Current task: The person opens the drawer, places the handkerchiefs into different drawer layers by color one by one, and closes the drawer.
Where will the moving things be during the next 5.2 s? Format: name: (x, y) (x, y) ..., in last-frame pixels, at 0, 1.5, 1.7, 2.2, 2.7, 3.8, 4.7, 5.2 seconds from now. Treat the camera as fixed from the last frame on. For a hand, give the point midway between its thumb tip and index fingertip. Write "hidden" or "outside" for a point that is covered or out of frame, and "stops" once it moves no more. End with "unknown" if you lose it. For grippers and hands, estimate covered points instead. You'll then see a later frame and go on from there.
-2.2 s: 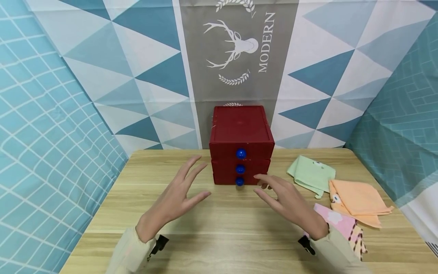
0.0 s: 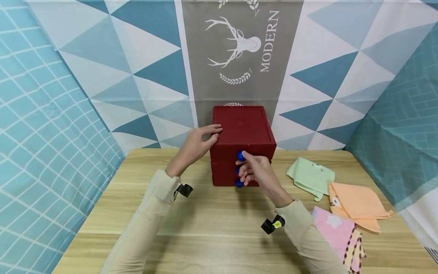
red drawer with blue knob: (242, 152) (243, 163) (243, 165) (244, 169) (245, 174) (247, 189) stops
right hand: (236, 159) (238, 174) (238, 176) (239, 182) (240, 189) (243, 209) (308, 211) (321, 213)

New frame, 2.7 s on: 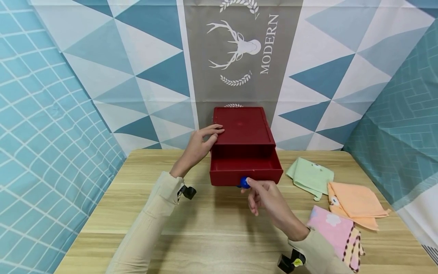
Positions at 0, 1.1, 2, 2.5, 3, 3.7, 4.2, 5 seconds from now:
red drawer with blue knob: (246, 174) (248, 187) stops
pink patterned handkerchief: (335, 232) (335, 232) (335, 232) (335, 232) (326, 237) (328, 234) (323, 231) (321, 218)
right hand: (241, 188) (244, 207) (308, 210) (320, 212) (320, 223) (327, 215) (325, 211) (327, 204)

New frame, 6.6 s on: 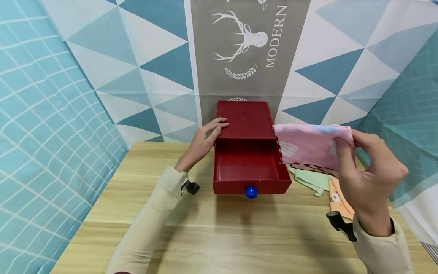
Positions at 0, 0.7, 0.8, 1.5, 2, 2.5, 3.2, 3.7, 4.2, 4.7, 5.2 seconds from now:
red drawer with blue knob: (251, 181) (251, 181) (251, 181) (251, 181) (251, 181) (251, 181) (252, 182) (251, 178) (251, 173) (250, 166) (249, 160)
pink patterned handkerchief: hidden (258, 139) (254, 143) (251, 159) stops

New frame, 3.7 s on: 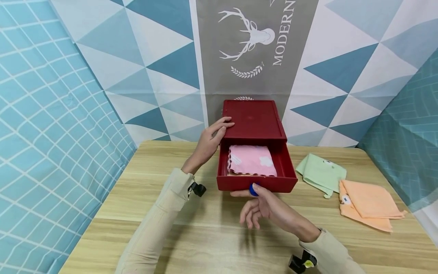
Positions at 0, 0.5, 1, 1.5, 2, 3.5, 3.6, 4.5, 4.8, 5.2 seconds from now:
red drawer with blue knob: (257, 179) (257, 173) (256, 166) (255, 160) (254, 155) (253, 147) stops
right hand: (238, 191) (239, 184) (238, 177) (238, 170) (238, 164) (243, 165) (245, 170) (242, 169) (243, 170) (243, 173)

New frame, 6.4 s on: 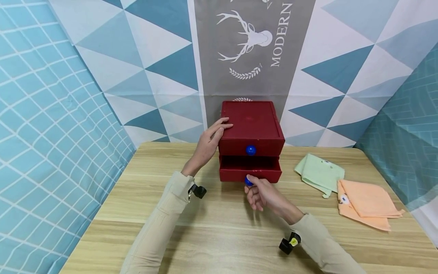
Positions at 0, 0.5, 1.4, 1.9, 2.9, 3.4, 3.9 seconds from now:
red drawer with blue knob: (250, 174) (250, 178) (251, 190) (252, 198) stops
right hand: (243, 186) (244, 192) (245, 207) (246, 218) (283, 228) (326, 181) (363, 173)

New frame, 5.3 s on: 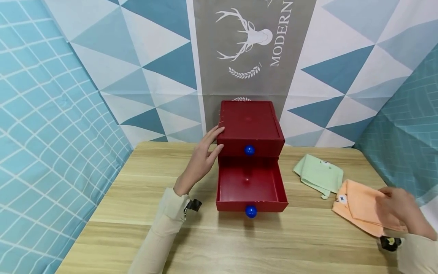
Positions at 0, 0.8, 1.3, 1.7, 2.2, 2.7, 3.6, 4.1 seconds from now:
orange handkerchief: hidden (363, 200) (368, 193) (367, 190) (354, 183) (339, 177) (298, 157) (259, 168)

